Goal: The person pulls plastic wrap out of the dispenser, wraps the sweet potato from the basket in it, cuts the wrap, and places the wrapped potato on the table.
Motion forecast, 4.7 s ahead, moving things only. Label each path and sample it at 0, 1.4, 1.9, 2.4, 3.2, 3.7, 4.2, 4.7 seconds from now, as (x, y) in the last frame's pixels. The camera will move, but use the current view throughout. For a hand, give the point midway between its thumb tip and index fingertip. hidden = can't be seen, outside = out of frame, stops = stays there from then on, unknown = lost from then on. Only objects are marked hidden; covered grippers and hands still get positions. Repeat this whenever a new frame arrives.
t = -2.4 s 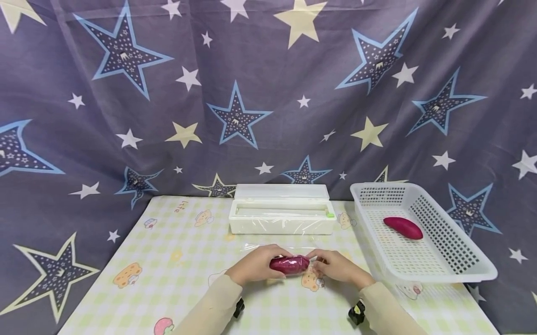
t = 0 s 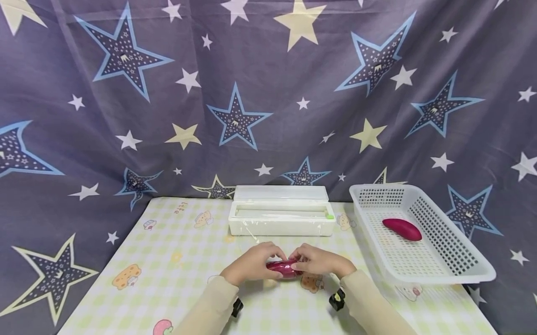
purple sweet potato: (285, 269) (286, 255) (285, 252) (285, 246) stops
clear plastic wrap sheet: (284, 258) (284, 247) (284, 245) (284, 242) (283, 240) (283, 239) (281, 240) (278, 242)
left hand: (277, 267) (278, 251) (275, 245) (275, 245) (272, 242) (272, 241) (261, 227) (237, 209)
right hand: (284, 263) (283, 254) (282, 251) (282, 243) stops

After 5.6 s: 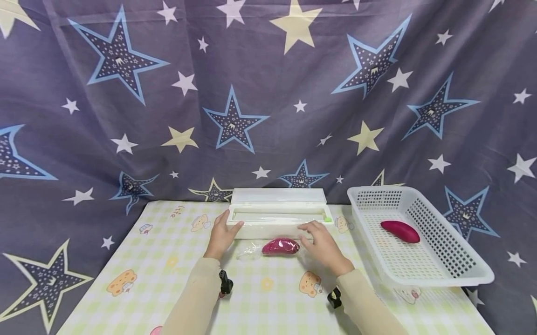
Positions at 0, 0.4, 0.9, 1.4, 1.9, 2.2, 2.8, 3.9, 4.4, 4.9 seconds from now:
green slide cutter: (327, 220) (327, 220) (327, 220) (325, 219) (322, 220) (318, 220) (314, 220) (310, 220) (308, 220) (304, 220)
right hand: (292, 230) (309, 218) (315, 220) (314, 220) (312, 221) (312, 221) (309, 221) (301, 221) stops

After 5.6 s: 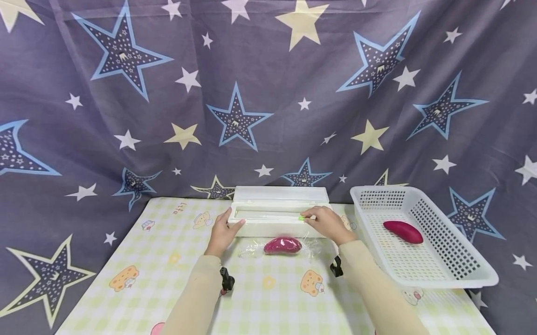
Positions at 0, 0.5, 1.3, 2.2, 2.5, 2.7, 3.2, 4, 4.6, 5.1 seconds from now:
green slide cutter: (302, 219) (301, 219) (296, 219) (288, 218) (284, 218) (280, 219) (277, 218) (270, 218) (265, 218) (261, 218)
right hand: (296, 217) (295, 218) (289, 218) (280, 219) (278, 218) (277, 219) (272, 216) (264, 217) (260, 217) (255, 217)

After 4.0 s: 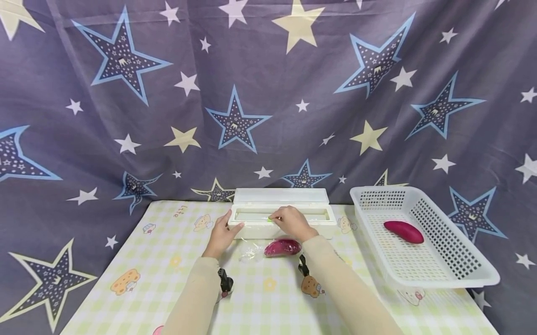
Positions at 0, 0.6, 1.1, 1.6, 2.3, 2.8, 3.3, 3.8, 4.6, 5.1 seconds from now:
green slide cutter: (270, 220) (266, 220) (261, 220) (254, 219) (243, 220) (238, 220) (233, 220) stops
right hand: (264, 218) (260, 219) (255, 219) (249, 219) (239, 219) (236, 219) (230, 219) (227, 218) (239, 216) (251, 219)

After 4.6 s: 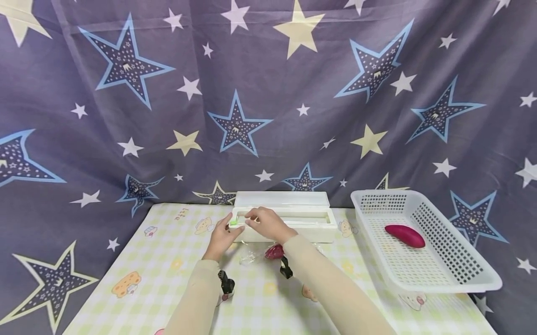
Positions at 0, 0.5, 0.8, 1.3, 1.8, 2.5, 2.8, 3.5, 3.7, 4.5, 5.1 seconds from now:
purple sweet potato: (275, 251) (275, 251) (275, 251) (275, 251) (275, 251) (282, 248) (282, 249) (284, 253) (284, 254) (284, 264) (286, 270)
clear plastic wrap sheet: (268, 250) (268, 250) (268, 250) (268, 250) (268, 250) (281, 244) (282, 245) (283, 249) (283, 251) (284, 259) (286, 265)
left hand: (231, 218) (232, 218) (233, 220) (236, 220) (251, 228) (267, 244) (269, 249) (271, 254) (271, 255) (270, 266) (268, 273)
right hand: (240, 219) (252, 221) (258, 224) (271, 227) (282, 235) (284, 243) (285, 247) (286, 250) (286, 251) (286, 263) (289, 270)

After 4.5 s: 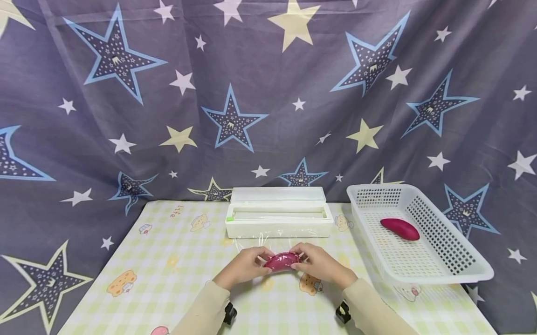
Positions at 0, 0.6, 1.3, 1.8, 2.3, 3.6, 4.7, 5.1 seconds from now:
clear plastic wrap sheet: (281, 256) (283, 261) (283, 263) (284, 263) (287, 258) (284, 251) (287, 260) (296, 275)
left hand: (267, 262) (265, 269) (270, 265) (274, 263) (273, 254) (271, 243) (276, 257) (274, 262)
right hand: (283, 259) (286, 265) (285, 265) (286, 262) (294, 260) (281, 248) (281, 258) (282, 261)

